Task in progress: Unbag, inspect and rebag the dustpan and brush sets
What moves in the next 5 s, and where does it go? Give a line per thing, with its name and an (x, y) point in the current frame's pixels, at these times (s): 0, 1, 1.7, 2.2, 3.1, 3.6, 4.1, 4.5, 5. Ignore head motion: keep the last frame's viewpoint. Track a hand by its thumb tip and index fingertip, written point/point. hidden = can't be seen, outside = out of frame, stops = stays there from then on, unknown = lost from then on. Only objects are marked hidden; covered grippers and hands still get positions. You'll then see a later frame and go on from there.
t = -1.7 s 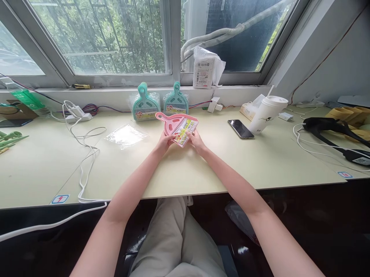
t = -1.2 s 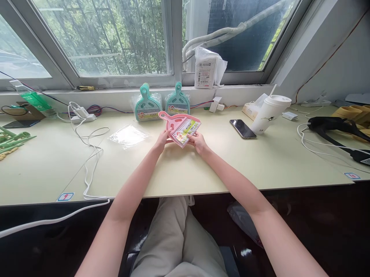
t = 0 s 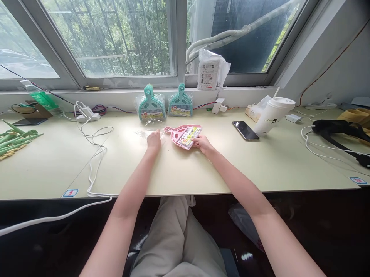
pink dustpan and brush set: (186, 135) (188, 132) (186, 124) (189, 122) (194, 120) (189, 122) (190, 123) (190, 123) (185, 123)
clear plastic bag: (150, 132) (166, 126) (164, 114) (182, 119) (191, 119) (187, 121) (189, 123) (189, 124) (185, 125)
left hand: (155, 139)/(159, 133) (172, 135)/(178, 125) (161, 121)/(162, 116) (181, 131)/(184, 126) (188, 130)/(188, 128) (174, 125)/(182, 128) (183, 128)/(185, 126) (185, 133)/(186, 127) (178, 132)/(179, 126)
right hand: (191, 140)/(190, 135) (192, 136)/(193, 132) (190, 132)/(192, 129) (191, 131)/(195, 128) (197, 130)/(201, 125) (193, 132)/(196, 128) (194, 132)/(198, 127) (192, 134)/(197, 129) (192, 132)/(191, 131)

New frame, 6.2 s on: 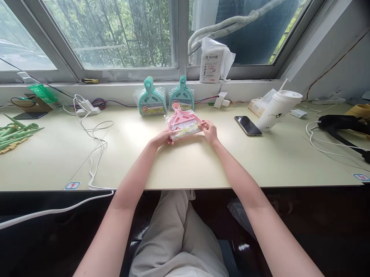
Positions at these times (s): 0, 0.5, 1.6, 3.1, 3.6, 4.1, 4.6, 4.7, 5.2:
pink dustpan and brush set: (184, 123) (187, 124) (169, 116) (150, 104) stops
clear plastic bag: (184, 124) (187, 125) (168, 116) (150, 104) stops
teal dustpan: (182, 95) (182, 95) (182, 95) (182, 95) (178, 98) (179, 99) (180, 99) (183, 100) (194, 114)
teal hand brush: (182, 95) (182, 95) (182, 95) (182, 95) (178, 97) (179, 97) (181, 99) (184, 100) (194, 112)
colorful label card: (180, 106) (180, 106) (180, 106) (180, 106) (179, 108) (180, 109) (182, 110) (184, 111) (194, 124)
clear plastic bag: (182, 96) (182, 96) (182, 96) (182, 96) (178, 98) (179, 99) (181, 101) (184, 102) (194, 116)
left hand: (178, 132)/(181, 132) (180, 128)/(179, 127) (155, 126)/(156, 124) (141, 115)/(135, 110) (139, 108)/(131, 104) (138, 110)/(133, 109) (144, 110)/(142, 103) (145, 111)/(145, 105) (168, 125)/(166, 121)
right hand: (199, 125)/(199, 126) (199, 129)/(201, 124) (183, 125)/(184, 121) (163, 111)/(167, 114) (189, 107)/(192, 106) (190, 108)/(191, 109) (194, 108)/(194, 108) (196, 110)/(197, 109) (209, 122)/(209, 122)

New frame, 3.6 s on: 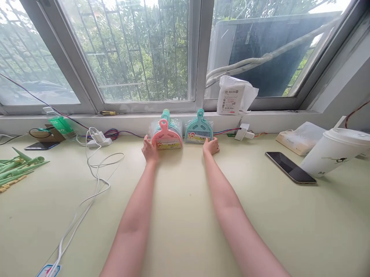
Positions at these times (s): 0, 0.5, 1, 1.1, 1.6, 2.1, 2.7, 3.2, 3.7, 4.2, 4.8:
teal dustpan: (199, 131) (199, 131) (201, 132) (205, 133) (221, 152) (215, 175) (210, 167) (216, 170) (214, 177) (214, 192) (228, 168)
teal hand brush: (199, 129) (200, 130) (202, 131) (205, 133) (221, 149) (213, 172) (208, 164) (215, 167) (212, 176) (212, 189) (225, 166)
colorful label card: (197, 138) (198, 140) (200, 141) (203, 142) (219, 160) (213, 184) (212, 172) (219, 175) (218, 180) (222, 191) (232, 171)
clear plastic bag: (199, 132) (199, 132) (201, 134) (205, 135) (221, 153) (213, 176) (208, 169) (213, 169) (206, 173) (195, 172) (144, 161)
left hand: (155, 141)/(147, 136) (153, 142)/(148, 141) (160, 144)/(159, 136) (161, 145)/(162, 138) (190, 165)/(186, 159) (204, 171)/(202, 169) (195, 166)/(195, 162) (196, 164)/(199, 169) unknown
right hand: (209, 139)/(212, 138) (211, 140)/(211, 140) (215, 140)/(215, 140) (218, 142)/(218, 141) (238, 160)/(238, 160) (233, 175)/(228, 166) (219, 171)/(220, 175) (226, 171)/(230, 165) (226, 176)/(225, 167) (226, 183)/(220, 172) (239, 170)/(240, 163)

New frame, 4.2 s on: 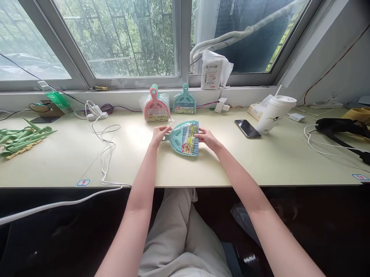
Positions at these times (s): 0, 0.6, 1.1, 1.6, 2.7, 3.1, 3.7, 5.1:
teal dustpan: (184, 138) (197, 127) (191, 127) (181, 130) (189, 142) (181, 134) (184, 141) (203, 143)
teal hand brush: (184, 138) (196, 126) (191, 127) (181, 130) (191, 137) (199, 139) (211, 140) (200, 141)
colorful label card: (190, 139) (201, 129) (196, 129) (212, 123) (229, 126) stops
clear plastic bag: (175, 132) (136, 124) (138, 135) stops
left hand: (172, 126)/(171, 129) (137, 132)/(119, 127) (179, 126)/(181, 126) (171, 126)/(173, 126) (186, 128)/(190, 130) (171, 131)/(174, 129) (168, 129)/(171, 129) (191, 140)/(188, 143)
right hand: (194, 135)/(192, 130) (206, 129)/(208, 124) (202, 130)/(203, 125) (216, 127)/(210, 128) (196, 131)/(193, 135) unknown

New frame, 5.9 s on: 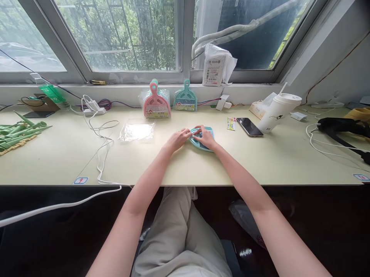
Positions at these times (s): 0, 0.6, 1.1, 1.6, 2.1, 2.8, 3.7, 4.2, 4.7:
teal dustpan: (202, 138) (201, 139) (201, 139) (203, 142) (202, 140) (195, 135) (184, 129) (185, 130) (188, 130)
teal hand brush: (199, 137) (198, 137) (199, 137) (200, 141) (200, 138) (194, 134) (183, 128) (184, 129) (188, 127)
colorful label card: (231, 124) (231, 124) (231, 124) (231, 124) (231, 124) (229, 123) (209, 133) (214, 123) (189, 139)
left hand: (183, 138)/(191, 137) (184, 138)/(189, 139) (184, 139)/(188, 140) (186, 131)/(191, 129) (195, 133)/(192, 126) (188, 131)/(186, 125) (175, 127)/(174, 128) (176, 127)/(175, 126) (187, 131)/(184, 126)
right hand: (193, 137)/(194, 129) (193, 138)/(193, 131) (193, 138)/(193, 132) (196, 134)/(197, 130) (197, 131)/(199, 130) (218, 129)/(220, 127) (211, 134)/(213, 131) (216, 122)/(216, 123) (190, 133)/(192, 137)

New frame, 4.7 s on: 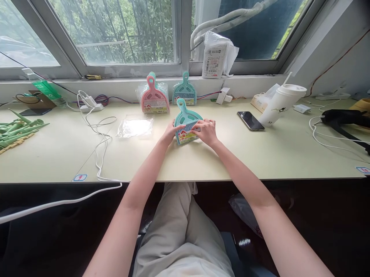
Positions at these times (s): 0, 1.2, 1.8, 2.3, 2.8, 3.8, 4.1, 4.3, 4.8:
teal dustpan: (187, 125) (183, 118) (187, 119) (191, 119) (192, 122) (188, 126) stops
teal hand brush: (187, 122) (182, 116) (186, 117) (190, 118) (191, 120) (186, 125) (185, 126) stops
colorful label card: (188, 135) (188, 127) (191, 127) (194, 125) (195, 127) (192, 130) stops
clear plastic bag: (135, 127) (135, 127) (135, 127) (135, 127) (138, 125) (149, 125) (154, 116) (157, 113) (169, 115)
left hand: (186, 126)/(184, 121) (181, 124)/(176, 116) (184, 125)/(179, 113) (160, 122)/(160, 117) (155, 129)/(159, 130) (158, 130)/(161, 122) (157, 124)/(164, 118) (161, 122)/(168, 118) (176, 125)/(177, 121)
right hand: (189, 128)/(192, 132) (204, 120)/(211, 110) (192, 124)/(195, 123) (198, 124)/(200, 122) (198, 126)/(200, 123) (194, 128)/(196, 125) stops

